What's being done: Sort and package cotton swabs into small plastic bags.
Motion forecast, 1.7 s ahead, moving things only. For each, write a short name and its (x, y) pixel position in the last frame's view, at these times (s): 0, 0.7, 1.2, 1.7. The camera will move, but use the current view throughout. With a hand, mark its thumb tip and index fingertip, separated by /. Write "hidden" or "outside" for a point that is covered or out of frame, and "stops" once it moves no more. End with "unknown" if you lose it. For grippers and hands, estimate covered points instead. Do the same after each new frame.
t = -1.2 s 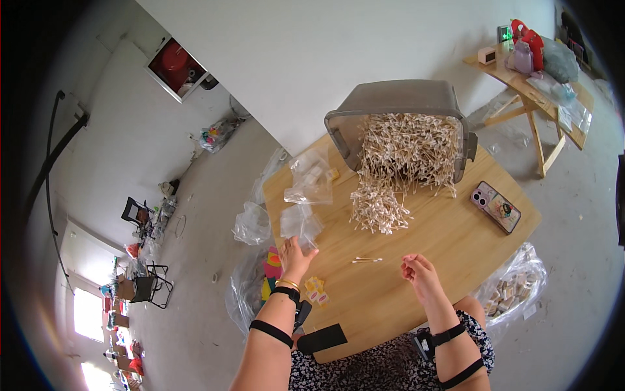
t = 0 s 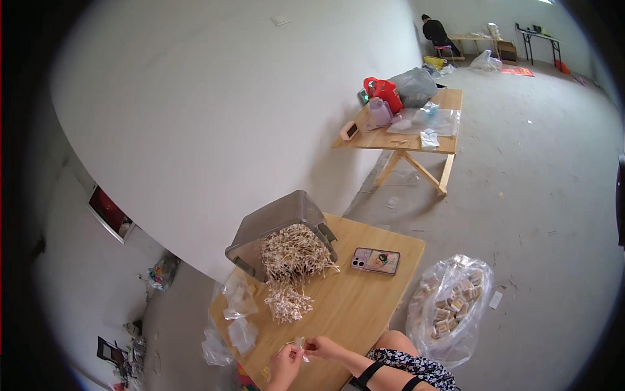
left hand: (303, 351)/(298, 352) (295, 349)/(298, 353) (314, 360)/(296, 332) (310, 369)/(294, 347)

